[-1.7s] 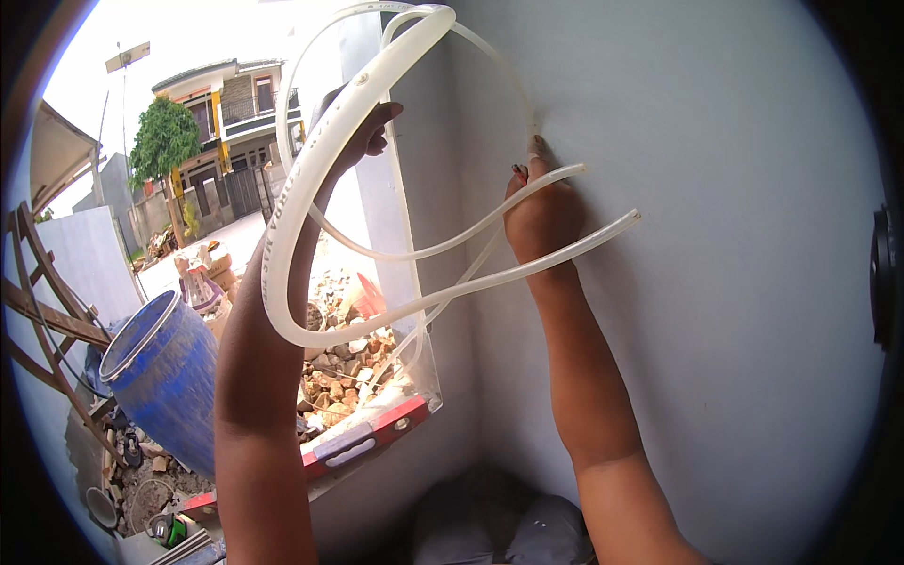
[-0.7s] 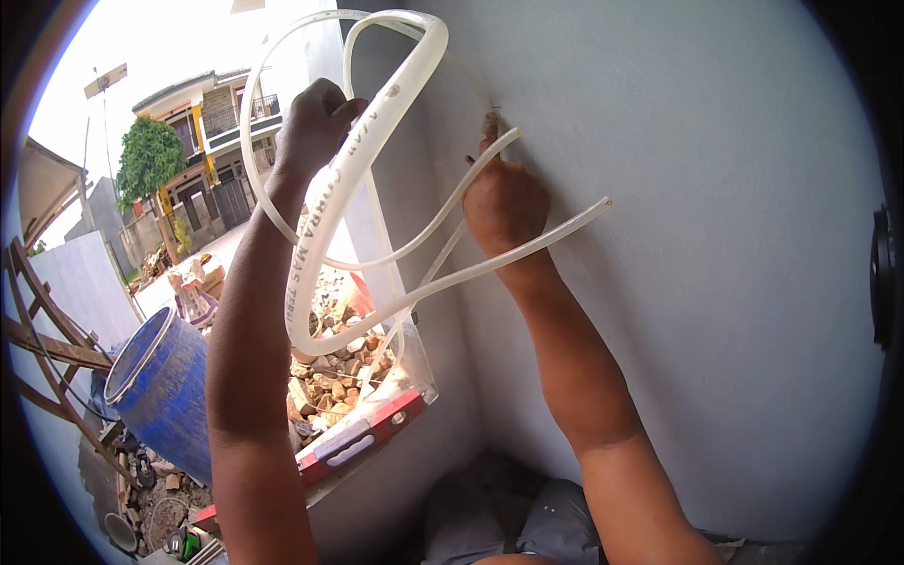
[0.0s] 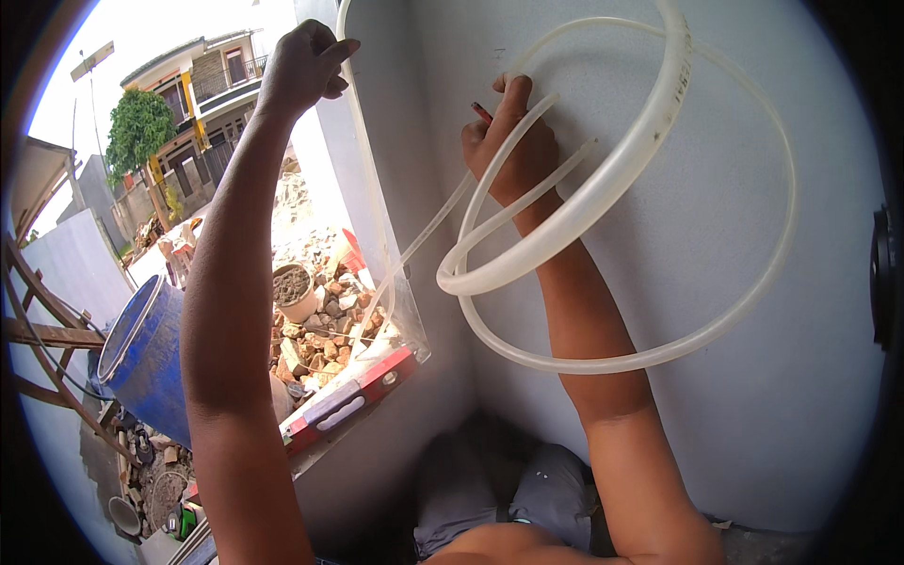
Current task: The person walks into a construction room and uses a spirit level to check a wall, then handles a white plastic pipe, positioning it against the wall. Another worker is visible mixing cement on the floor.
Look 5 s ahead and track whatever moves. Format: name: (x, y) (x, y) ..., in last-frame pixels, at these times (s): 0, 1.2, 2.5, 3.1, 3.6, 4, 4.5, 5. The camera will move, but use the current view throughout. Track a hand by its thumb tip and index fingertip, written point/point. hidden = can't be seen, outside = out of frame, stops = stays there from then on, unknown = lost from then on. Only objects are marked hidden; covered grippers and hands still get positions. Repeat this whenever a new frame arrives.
translucent white plastic hose: (455, 282) (463, 189) (483, 195) (557, 275) (573, 278) (580, 267) (572, 267) (571, 268)
red pencil: (482, 113) (490, 116) hidden (513, 92) (526, 93) (531, 91) (530, 85) (528, 80)
right hand: (486, 128)/(501, 96) (499, 126)/(502, 80) (510, 79)/(521, 75) (513, 99)/(508, 73) (518, 99)/(518, 72) (521, 92)/(520, 79) (520, 85)/(522, 84) (519, 74)/(525, 79)

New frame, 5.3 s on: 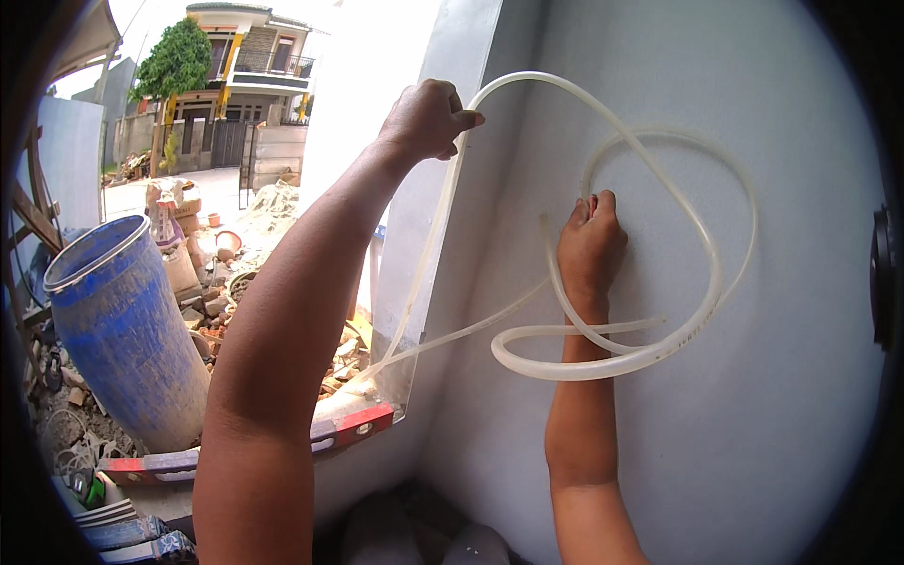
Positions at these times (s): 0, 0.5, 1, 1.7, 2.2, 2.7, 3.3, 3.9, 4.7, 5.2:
translucent white plastic hose: (576, 370) (601, 374) (612, 369) (553, 383) (603, 328) (612, 356) (650, 330) (676, 341) (694, 355) (690, 349)
red pencil: (590, 208) (598, 188) (618, 152) (590, 141) (617, 104) (626, 158) (634, 96) (599, 94) (587, 112) (582, 120)
left hand: (479, 120)/(454, 123) (482, 119)/(457, 123) (484, 114)/(458, 119) (482, 115)/(450, 120) (568, 152)/(548, 164) (605, 138)/(582, 147) (583, 224)/(560, 220) (581, 221)/(575, 185) (575, 219)/(570, 188) (571, 223)/(568, 192)
right hand: (585, 202)/(591, 207) (585, 196)/(599, 175) (608, 180)/(617, 147) (585, 155)/(593, 144) (602, 108)/(627, 104) (607, 169)/(603, 176) (607, 114)/(622, 132) (578, 121)/(591, 123) (585, 152)/(595, 131) (582, 158)/(589, 136)

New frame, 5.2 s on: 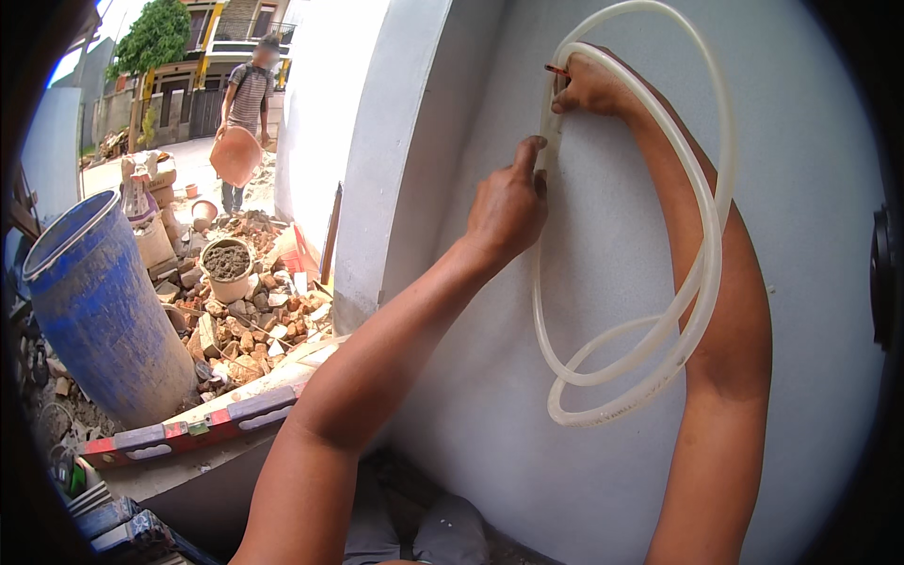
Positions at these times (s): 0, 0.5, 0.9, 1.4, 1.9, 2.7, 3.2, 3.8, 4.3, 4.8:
translucent white plastic hose: (671, 319) (652, 300) (570, 296) (522, 284) (510, 273) (544, 289) (535, 282) (569, 291) stops
red pencil: (558, 71) (551, 77) (549, 75) (543, 74) (539, 72) (527, 76) (521, 74) (539, 80) stops
left hand: (542, 176)/(539, 143) (516, 164)/(512, 131) (427, 119)/(420, 86) (409, 124)/(399, 106) (408, 109)/(398, 109) (410, 109)/(399, 108) (408, 108)/(400, 107) (414, 109)/(405, 113) stops
right hand: (556, 109)/(565, 88) (553, 110)/(559, 92) (549, 112)/(558, 92) (552, 110)/(550, 81) (556, 116)/(536, 79) (546, 107)/(534, 83) (540, 96)/(525, 77) (559, 123)/(550, 97) (559, 122)/(543, 90) (555, 127)/(546, 97)

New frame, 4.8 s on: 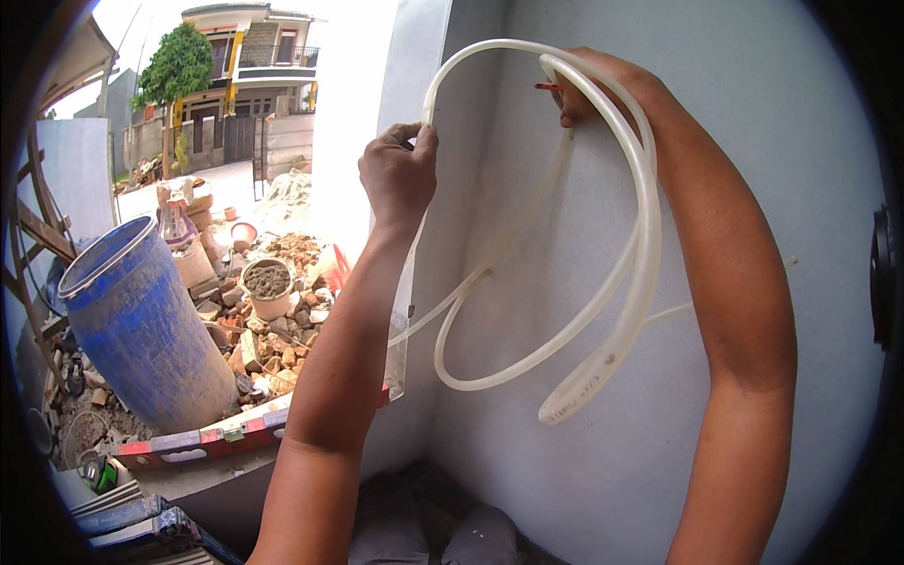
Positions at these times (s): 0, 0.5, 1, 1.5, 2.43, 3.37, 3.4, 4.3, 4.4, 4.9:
translucent white plastic hose: (593, 304) (592, 302) (586, 308) (584, 304) (593, 303) (656, 204) (653, 203) (471, 273) (492, 348) (539, 263)
red pencil: (547, 86) (544, 84) (543, 84) (542, 87) (543, 91) (552, 110) (554, 114) hidden hidden hidden
left hand: (428, 128)/(422, 132) (428, 127)/(422, 130) (427, 127)/(421, 131) (427, 126)/(419, 132) (433, 130)/(423, 135) (430, 143)/(422, 144) (430, 144)/(423, 144) (150, 308)/(145, 322) (97, 333)/(93, 343) (374, 510)/(308, 481)
right hand: (568, 132)/(556, 103) (573, 128)/(557, 99) (568, 122)/(551, 95) (548, 100)/(546, 90) (557, 110)/(560, 104) (577, 134)/(581, 121) (580, 136)/(585, 124) (723, 330)/(740, 429) (766, 355)/(746, 443) (770, 205)/(765, 228)

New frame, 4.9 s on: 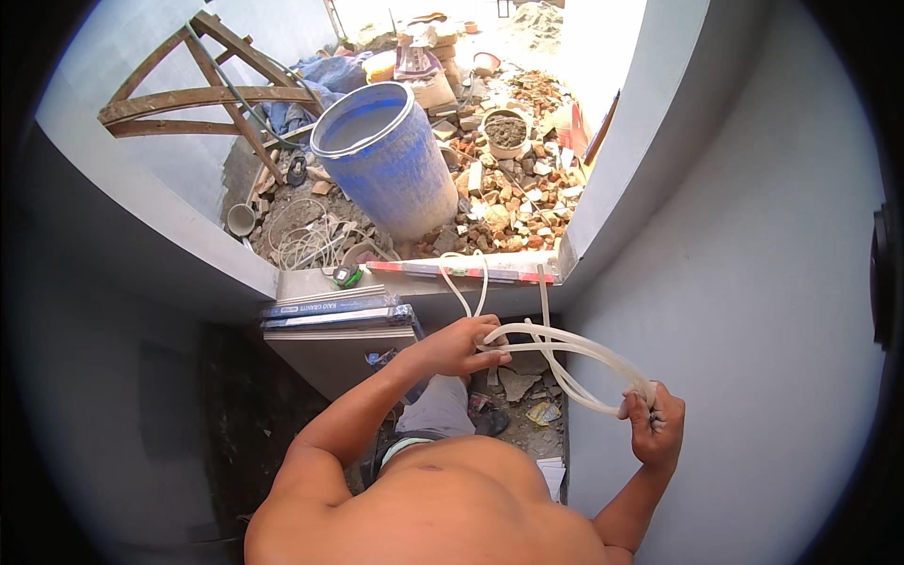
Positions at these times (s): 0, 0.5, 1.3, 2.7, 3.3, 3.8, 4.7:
translucent white plastic hose: (558, 346) (546, 287) (532, 254) (457, 296) (483, 237) (512, 173) (509, 194)
red pencil: hidden hidden hidden hidden hidden (479, 77) (599, 88)
left hand: (507, 362)/(499, 349) (479, 249)/(503, 272) (444, 183)/(458, 218) (377, 210)/(389, 225) (386, 209)/(393, 214) (374, 201)/(383, 212) (136, 183)/(112, 186)
right hand: (629, 397)/(630, 399) (575, 348)/(584, 346) (478, 219)/(477, 201) (396, 234)/(376, 214) (408, 152)/(409, 168) (472, 57)/(460, 71) (572, 64)/(588, 64)

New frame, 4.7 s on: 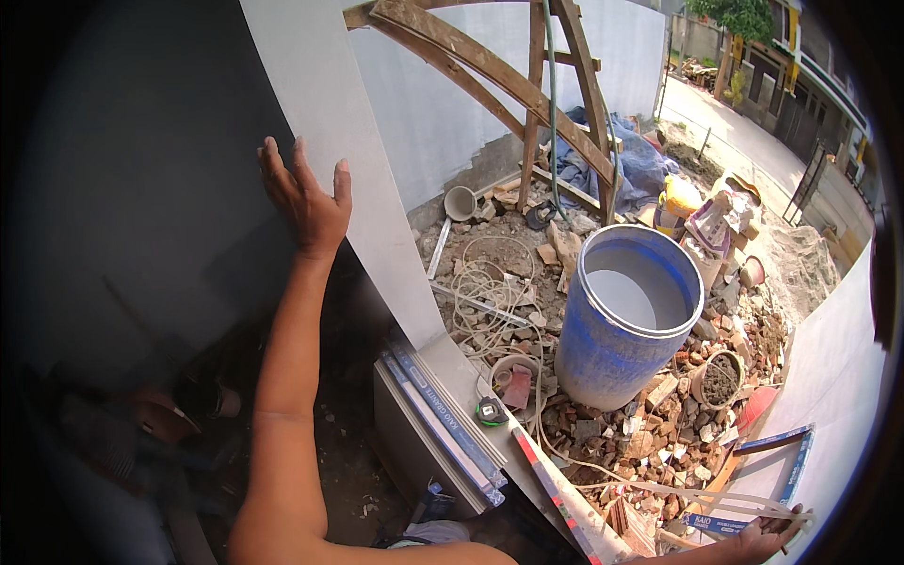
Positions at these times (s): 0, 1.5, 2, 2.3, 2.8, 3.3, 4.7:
translucent white plastic hose: (664, 489) (508, 317) (508, 317) (508, 317) (508, 317) hidden hidden
red pencil: (781, 545) outside outside outside outside outside (383, 564)
left hand: (351, 163)/(310, 138) (342, 146)/(278, 133) (377, 150)/(324, 118) (504, 449)/(520, 416) outside outside (374, 564)/(383, 553)
right hand: (800, 509)/(806, 509) outside outside outside outside outside outside

